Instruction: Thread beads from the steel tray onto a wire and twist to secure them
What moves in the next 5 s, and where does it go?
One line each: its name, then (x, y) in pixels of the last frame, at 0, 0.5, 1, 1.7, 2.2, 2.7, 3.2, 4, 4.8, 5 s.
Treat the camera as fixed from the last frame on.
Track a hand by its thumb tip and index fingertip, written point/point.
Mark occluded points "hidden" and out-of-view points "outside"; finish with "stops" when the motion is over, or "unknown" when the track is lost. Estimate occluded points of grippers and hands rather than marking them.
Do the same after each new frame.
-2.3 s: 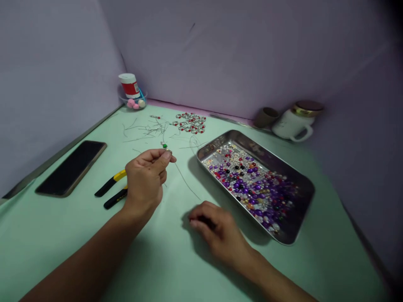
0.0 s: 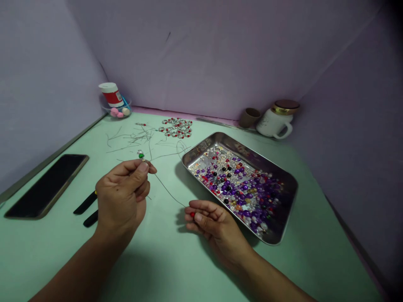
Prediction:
thin wire with green and white beads: (150, 168) (150, 168) (151, 169) (167, 182) (183, 199) (199, 212) (206, 213) (206, 212) (201, 209) (199, 208)
red bead: (193, 215) (192, 214) (192, 213) (199, 223) (185, 209) (199, 214) (206, 215) (206, 213) (200, 209) (198, 204)
left hand: (149, 167)/(151, 167) (149, 168)/(150, 168) (150, 169)/(152, 168) (167, 180)/(165, 181) (181, 195)/(178, 196) (200, 211)/(196, 214) (209, 213)/(209, 216) (207, 217)/(211, 221) (201, 214)/(203, 214) (200, 211)/(200, 211)
right hand: (194, 216)/(193, 206) (192, 217)/(194, 207) (193, 214)/(194, 208) (203, 209)/(191, 215) (207, 237)/(197, 228) (209, 217)/(200, 212) (215, 215)/(209, 218) (214, 216)/(207, 220) (207, 218)/(202, 223) (206, 228)/(199, 233)

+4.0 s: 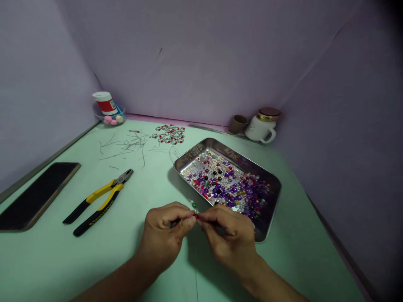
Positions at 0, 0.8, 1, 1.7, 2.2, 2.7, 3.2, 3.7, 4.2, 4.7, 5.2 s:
thin wire with green and white beads: (196, 215) (192, 212) (189, 211) (201, 232) (202, 233) (205, 222) (212, 215) (213, 224) (209, 244) (209, 252) (199, 214)
red bead: (196, 216) (190, 212) (189, 208) (203, 230) hidden hidden hidden hidden hidden hidden (198, 213)
left hand: (197, 219)/(200, 223) (191, 217)/(193, 217) (190, 214)/(190, 214) (206, 230)/(200, 235) (201, 234)/(197, 243) (199, 226)/(198, 235) (197, 223)/(195, 254) (196, 234)/(195, 246) (198, 244)/(202, 251) (211, 260)/(207, 263) (203, 220)/(197, 222)
right hand: (203, 218)/(197, 222) (197, 221)/(192, 226) (196, 230)/(190, 236) (207, 235)/(194, 217) (207, 235)/(205, 240) (208, 220)/(211, 228) (214, 214)/(218, 221) (216, 222)/(222, 228) (216, 245)/(215, 250) (214, 253)/(212, 258) (209, 208)/(207, 197)

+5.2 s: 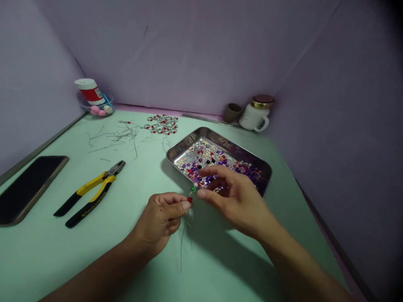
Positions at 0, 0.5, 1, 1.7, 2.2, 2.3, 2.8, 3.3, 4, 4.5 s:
thin wire with green and white beads: (190, 200) (189, 202) (191, 205) (191, 210) (191, 211) (192, 211) (189, 207) (189, 209) (191, 211) (189, 216)
red bead: (190, 200) (188, 199) (191, 204) (191, 210) (190, 210) (190, 209) (189, 205) (189, 208) (191, 210) (189, 214)
left hand: (194, 205)/(189, 207) (194, 204)/(188, 209) (193, 208)/(189, 210) (193, 214)/(188, 220) (192, 216)/(189, 221) (193, 218)/(189, 226) (194, 211)/(187, 215) (190, 213)/(184, 216) (193, 216)/(187, 219) (186, 222)/(182, 225)
right hand: (200, 194)/(199, 183) (190, 214)/(195, 220) (191, 216)/(198, 222) (190, 212)/(194, 217) (188, 210)/(195, 218) (187, 209)/(199, 218) (191, 214)/(196, 221) (199, 209)/(199, 215) (195, 215)/(197, 221) (191, 218)/(195, 223)

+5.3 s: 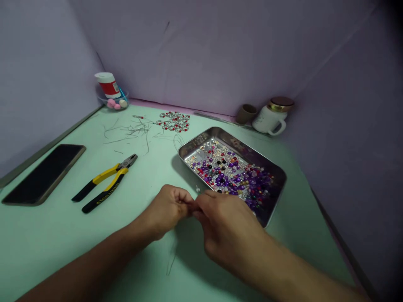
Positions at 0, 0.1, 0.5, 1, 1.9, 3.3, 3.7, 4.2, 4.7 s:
thin wire with green and white beads: (194, 206) (195, 201) (197, 202) (202, 212) (199, 197) (201, 199) (195, 195) (186, 189) (187, 194)
red bead: (196, 201) (196, 200) (197, 200) (202, 212) (199, 195) (200, 196) (195, 193) (185, 186) (187, 190)
left hand: (199, 212)/(193, 214) (199, 207)/(191, 207) (199, 207)/(193, 205) (202, 220)/(192, 218) (204, 201)/(199, 204) (204, 203)/(200, 207) (201, 197)/(195, 201) (193, 193)/(186, 196) (191, 195)/(182, 198)
right hand: (209, 224)/(200, 223) (210, 222)/(203, 224) (207, 221)/(205, 228) (199, 202)/(203, 187) (204, 202)/(211, 198) (207, 210)/(205, 212) (206, 217)/(199, 209) (204, 216)/(207, 234) (218, 234)/(211, 245)

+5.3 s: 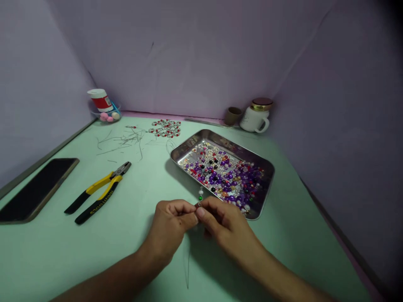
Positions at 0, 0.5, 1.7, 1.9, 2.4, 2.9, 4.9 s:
thin wire with green and white beads: (197, 208) (197, 209) (196, 204) (196, 204) (196, 206) (196, 211) (178, 185)
red bead: (197, 206) (197, 206) (196, 201) (196, 202) (196, 205) (196, 209) (178, 183)
left hand: (203, 215)/(200, 219) (201, 213)/(200, 221) (199, 206)/(194, 212) (199, 207)/(195, 213) (197, 208)/(200, 219) (197, 212)/(195, 223) (183, 186)/(176, 193)
right hand: (198, 209)/(195, 219) (202, 211)/(191, 212) (196, 205)/(195, 209) (196, 204)/(197, 207) (196, 205)/(197, 209) (197, 209)/(197, 212) unknown

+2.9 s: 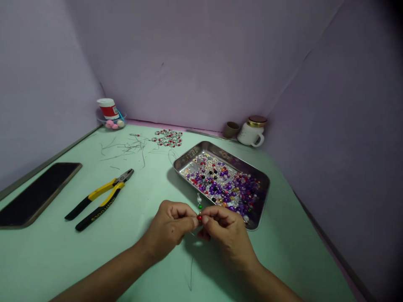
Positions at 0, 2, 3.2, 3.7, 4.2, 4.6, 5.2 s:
thin wire with green and white beads: (200, 219) (182, 193) (183, 190) stops
red bead: (200, 217) (182, 192) (183, 188) stops
left hand: (200, 221)/(199, 231) (187, 194)/(179, 201) (187, 191)/(184, 198) stops

